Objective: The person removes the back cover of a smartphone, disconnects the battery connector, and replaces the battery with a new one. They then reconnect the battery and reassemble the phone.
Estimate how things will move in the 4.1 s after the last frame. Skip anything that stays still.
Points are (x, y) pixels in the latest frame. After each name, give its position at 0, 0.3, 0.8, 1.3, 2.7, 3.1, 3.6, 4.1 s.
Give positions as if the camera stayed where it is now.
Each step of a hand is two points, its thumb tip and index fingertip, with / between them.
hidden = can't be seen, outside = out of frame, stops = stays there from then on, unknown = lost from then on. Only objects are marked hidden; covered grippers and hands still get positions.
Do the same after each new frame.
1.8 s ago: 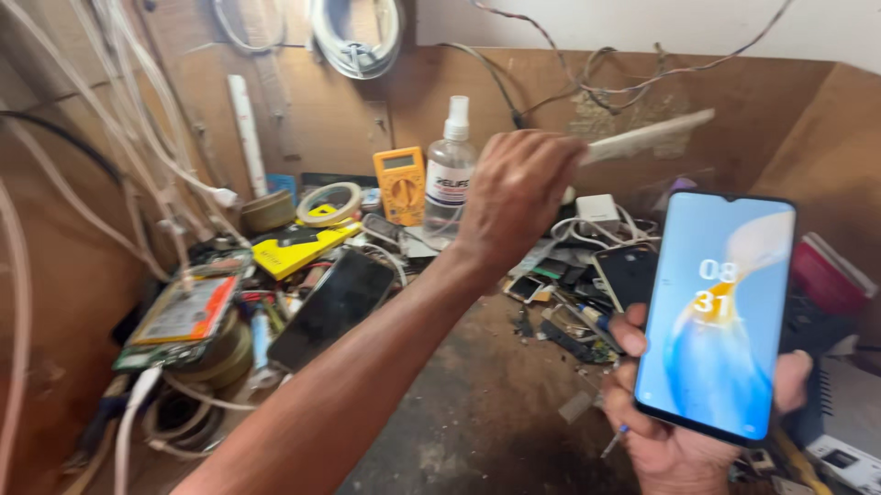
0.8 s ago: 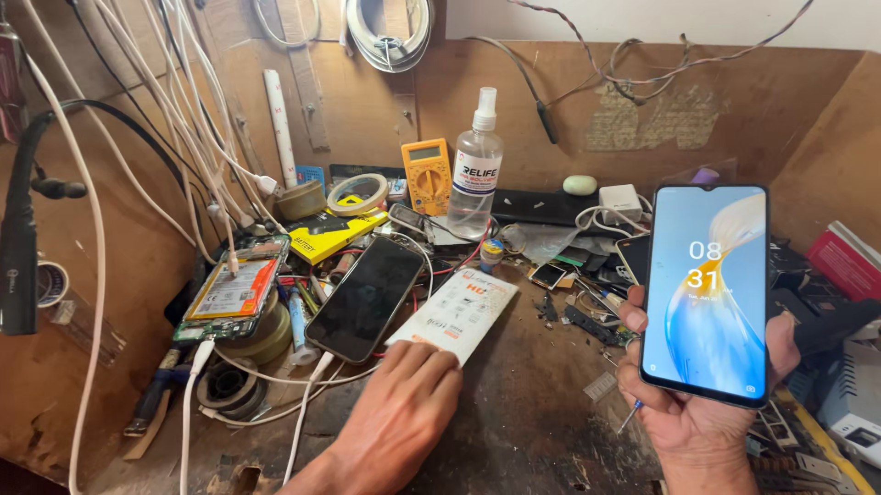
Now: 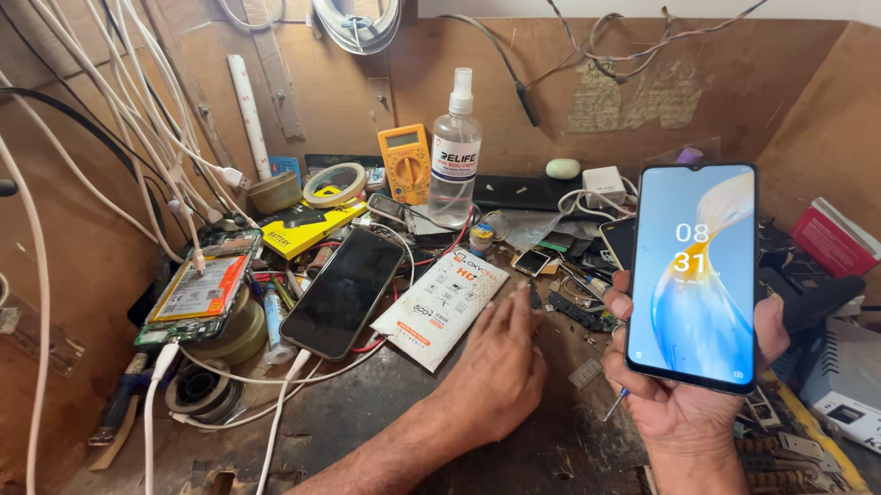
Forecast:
smartphone with back cover removed: (692, 275) (692, 277) (687, 276) (668, 272) (550, 287) (488, 303) (484, 316) (481, 315)
flat white screen protector packet: (440, 307) (440, 307) (442, 306) (462, 287) (477, 325) (442, 341) (444, 351) (477, 379)
blue precision screwdriver: (619, 397) (618, 400) (618, 398) (612, 397) (602, 300) (519, 294) (531, 304) (554, 304)
left hand: (531, 354)/(514, 286) (524, 374)/(518, 320) (525, 357)/(511, 290) (465, 322)/(443, 270) (468, 318)/(450, 303) (426, 290)/(430, 295) (436, 302)/(437, 291) (437, 305)/(438, 285)
right hand: (801, 311)/(651, 269) (796, 315)/(656, 268) (788, 311)/(645, 265) (760, 299)/(635, 260) (566, 288)/(549, 314) (466, 322)/(526, 319) (486, 316)/(537, 331) (520, 312)/(533, 326)

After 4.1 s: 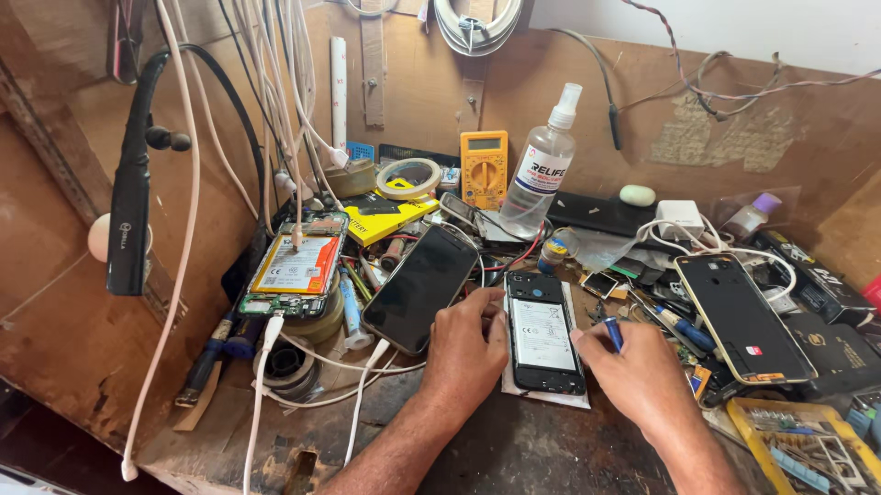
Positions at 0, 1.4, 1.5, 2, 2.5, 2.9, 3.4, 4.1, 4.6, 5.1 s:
smartphone with back cover removed: (542, 333) (547, 343) (551, 351) (551, 382) (525, 314) (528, 310) (528, 315) stops
flat white screen protector packet: (542, 395) (542, 395) (542, 395) (590, 435) (568, 333) stops
blue precision screwdriver: (614, 334) (587, 346) (592, 354) (626, 362) (657, 304) (617, 258) (620, 279) (610, 283) stops
left hand: (499, 316)/(500, 295) (506, 332)/(513, 300) (526, 343)/(529, 289) (534, 431)/(545, 347) (538, 349)/(499, 307) (552, 340)/(513, 283) (541, 345)/(512, 265) (541, 347)/(516, 278) stops
right hand: (577, 336)/(586, 353) (534, 395)/(599, 345) (544, 408)/(592, 346) (579, 402)/(588, 339) (658, 279)/(649, 275) (618, 250)/(632, 241) (620, 272)/(648, 239) (605, 278)/(630, 243) (580, 292)/(617, 241) (589, 296)/(621, 243)

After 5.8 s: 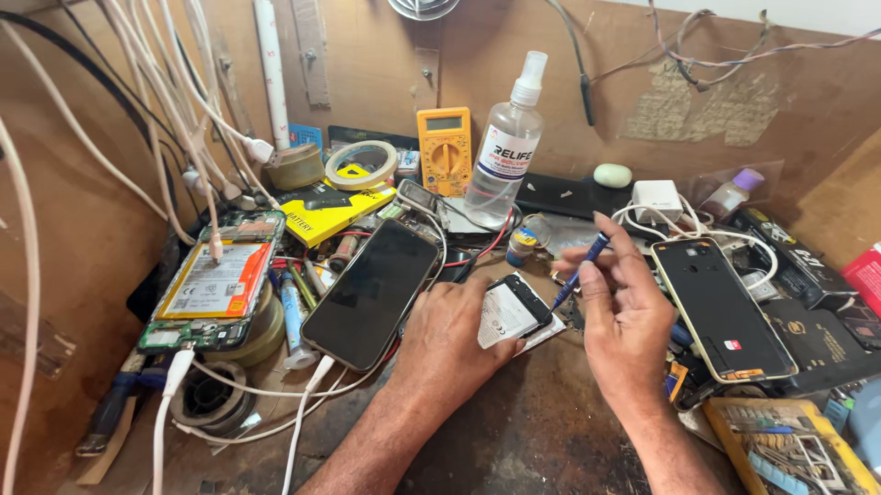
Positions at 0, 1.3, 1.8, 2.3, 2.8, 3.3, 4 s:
blue precision screwdriver: (578, 274) (583, 277) (593, 256) (569, 306) (570, 297) (593, 329) (617, 285)
right hand: (580, 274)/(596, 229) (582, 275)/(609, 221) (584, 278)/(599, 240) (550, 318)/(560, 304) (557, 311)/(573, 314) (568, 342)/(582, 331) (611, 271)/(605, 264)

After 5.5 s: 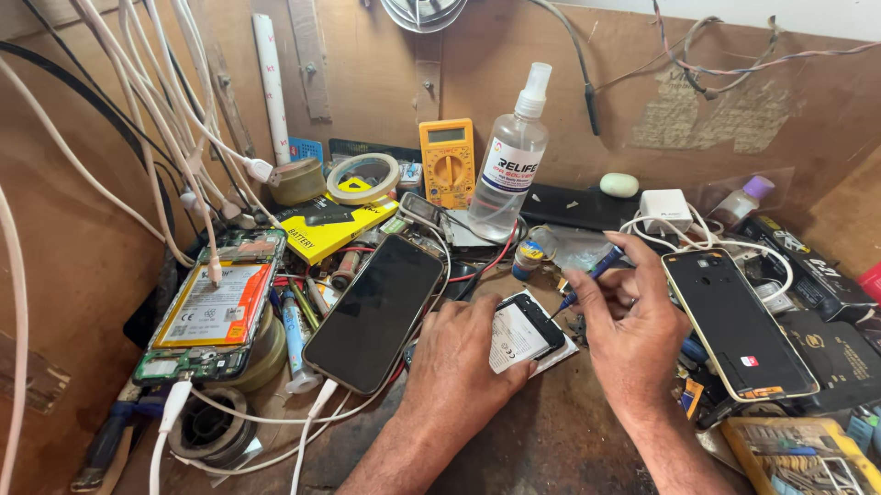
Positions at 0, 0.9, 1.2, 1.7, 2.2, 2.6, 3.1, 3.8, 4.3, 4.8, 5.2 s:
right hand: (575, 279)/(610, 236) (565, 285)/(593, 225) (570, 277)/(593, 227) (579, 278)/(608, 223) (584, 276)/(615, 229) (584, 278)/(615, 232) (583, 279)/(615, 233) (569, 282)/(602, 225) stops

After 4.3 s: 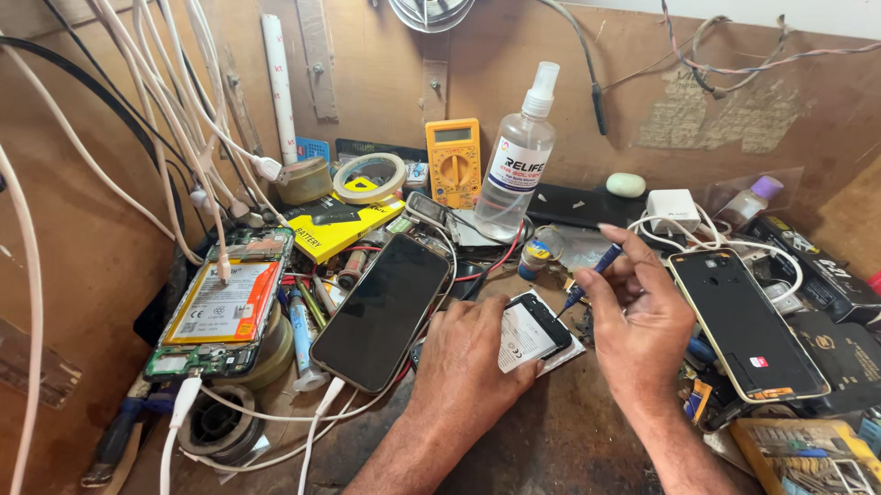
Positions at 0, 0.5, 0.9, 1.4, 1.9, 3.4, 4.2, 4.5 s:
right hand: (579, 271)/(607, 222) (581, 279)/(610, 225) (575, 276)/(609, 221) (593, 280)/(638, 219) (581, 282)/(626, 225) (570, 277)/(595, 222) (573, 276)/(597, 226) (576, 274)/(602, 222)

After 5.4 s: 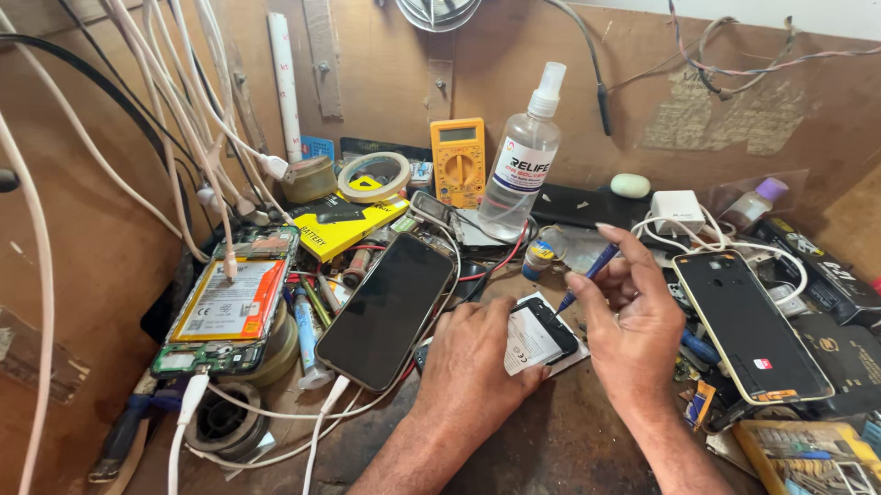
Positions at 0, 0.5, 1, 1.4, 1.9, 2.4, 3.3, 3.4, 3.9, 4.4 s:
blue precision screwdriver: (586, 278) (592, 278) (607, 271) (583, 265) (573, 266) (565, 262) (558, 260) (555, 261) (566, 252) (570, 262)
right hand: (571, 277)/(603, 223) (584, 281)/(620, 223) (597, 280)/(651, 220) (573, 272)/(615, 220) (560, 273)/(596, 220) (546, 271)/(585, 214) (534, 280)/(569, 218) (536, 277)/(562, 224) (541, 269)/(573, 211) (561, 259)/(586, 208)

